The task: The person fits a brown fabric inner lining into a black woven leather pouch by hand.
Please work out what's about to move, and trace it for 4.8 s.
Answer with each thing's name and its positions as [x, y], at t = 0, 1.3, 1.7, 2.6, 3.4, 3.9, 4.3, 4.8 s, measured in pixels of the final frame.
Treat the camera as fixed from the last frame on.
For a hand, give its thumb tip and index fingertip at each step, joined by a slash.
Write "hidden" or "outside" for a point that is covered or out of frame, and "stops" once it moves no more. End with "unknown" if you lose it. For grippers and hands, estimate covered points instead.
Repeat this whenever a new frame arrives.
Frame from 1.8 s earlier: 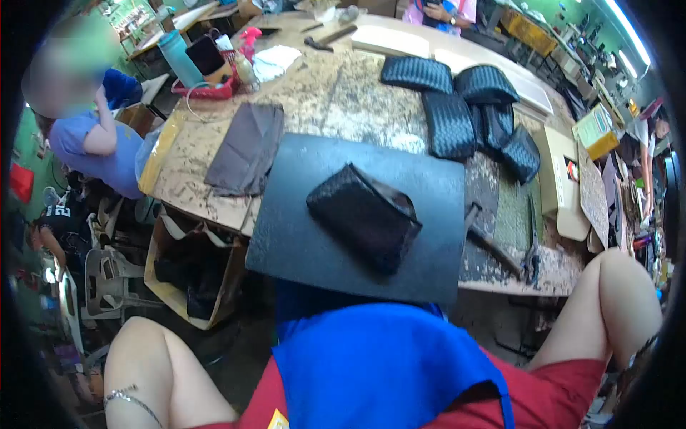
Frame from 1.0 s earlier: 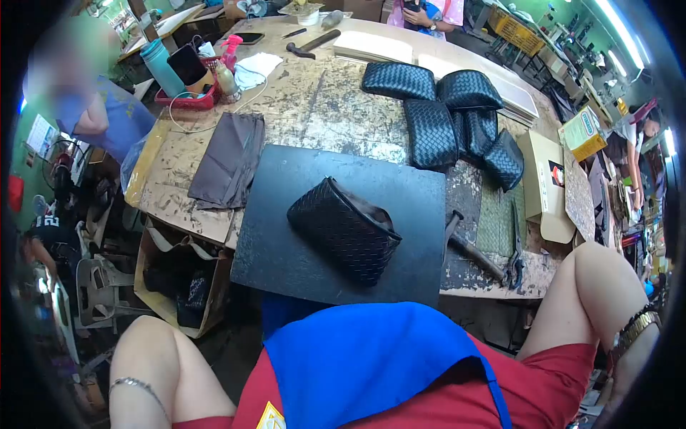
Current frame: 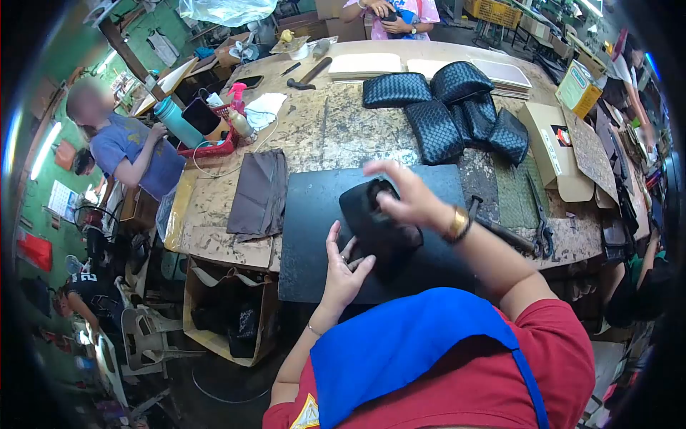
black woven leather pouch with brown lining: [379, 225] [360, 227] [356, 217] [334, 234] [335, 236] [336, 247] [332, 242] [341, 251]
left hand: [372, 256]/[336, 221] [346, 211]/[335, 198] [339, 214]/[333, 215] [315, 219]/[313, 221] [301, 248]/[281, 222] [305, 242]/[303, 230] [302, 240]/[302, 226] [308, 247]/[306, 231]
right hand: [381, 196]/[370, 173] [365, 196]/[362, 182] [370, 182]/[367, 176] [356, 206]/[359, 204] [370, 211]/[365, 193] [319, 228]/[315, 216] [325, 234]/[329, 228] [322, 231]/[327, 226]

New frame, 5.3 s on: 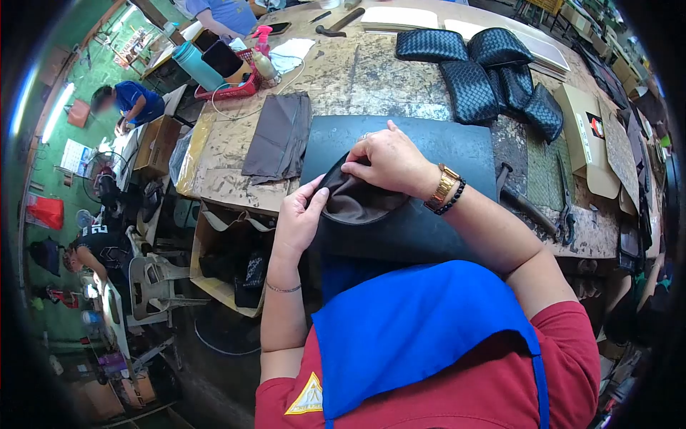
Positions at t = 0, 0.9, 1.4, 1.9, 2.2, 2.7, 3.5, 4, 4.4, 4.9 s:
black woven leather pouch with brown lining: [361, 196] [363, 197] [365, 196] [369, 200] [371, 190] [378, 189] [381, 190] [387, 196] stops
left hand: [324, 188]/[327, 175] [326, 188]/[335, 174] [328, 187]/[337, 170] [344, 176]/[342, 175] [343, 172]/[342, 166] [347, 171]/[345, 145] [353, 171]/[354, 142] [363, 165]/[359, 141] [368, 163]/[368, 135] [372, 164]/[373, 137]
right hand: [348, 169]/[355, 164] [349, 169]/[356, 164] [350, 169]/[357, 164] [355, 170]/[360, 166] [374, 165]/[380, 162] [377, 155]/[384, 150] [380, 157]/[388, 153] [388, 161]/[395, 157] [399, 153]/[406, 151] [397, 153]/[405, 149]

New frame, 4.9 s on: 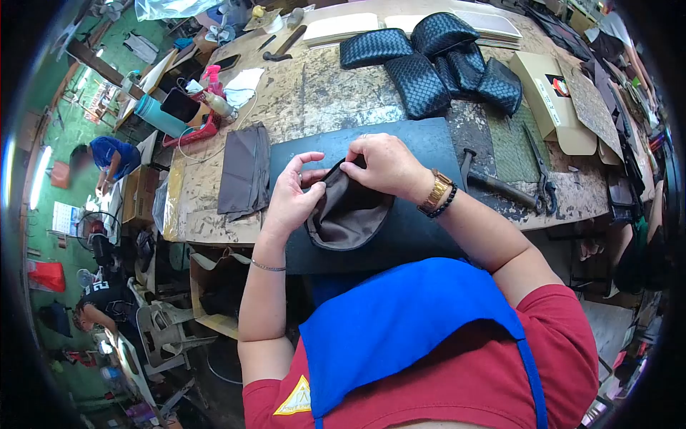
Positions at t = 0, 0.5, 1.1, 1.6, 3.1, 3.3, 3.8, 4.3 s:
black woven leather pouch with brown lining: [347, 208] [349, 207] [351, 204] [351, 205] [354, 207] [356, 208] [323, 190] [314, 184]
left hand: [325, 183]/[322, 157] [333, 170]/[329, 150] [337, 169]/[342, 145] [348, 167]/[349, 145] [346, 166]/[343, 157] [345, 164]/[339, 157] [309, 179]/[294, 162] [336, 219]/[330, 211]
right hand: [345, 168]/[354, 162] [358, 171]/[367, 167] [366, 156]/[372, 155] [365, 156]/[369, 153] [361, 158]/[356, 150] [357, 159]/[355, 153] [360, 221]/[348, 203] [348, 213]/[343, 206]

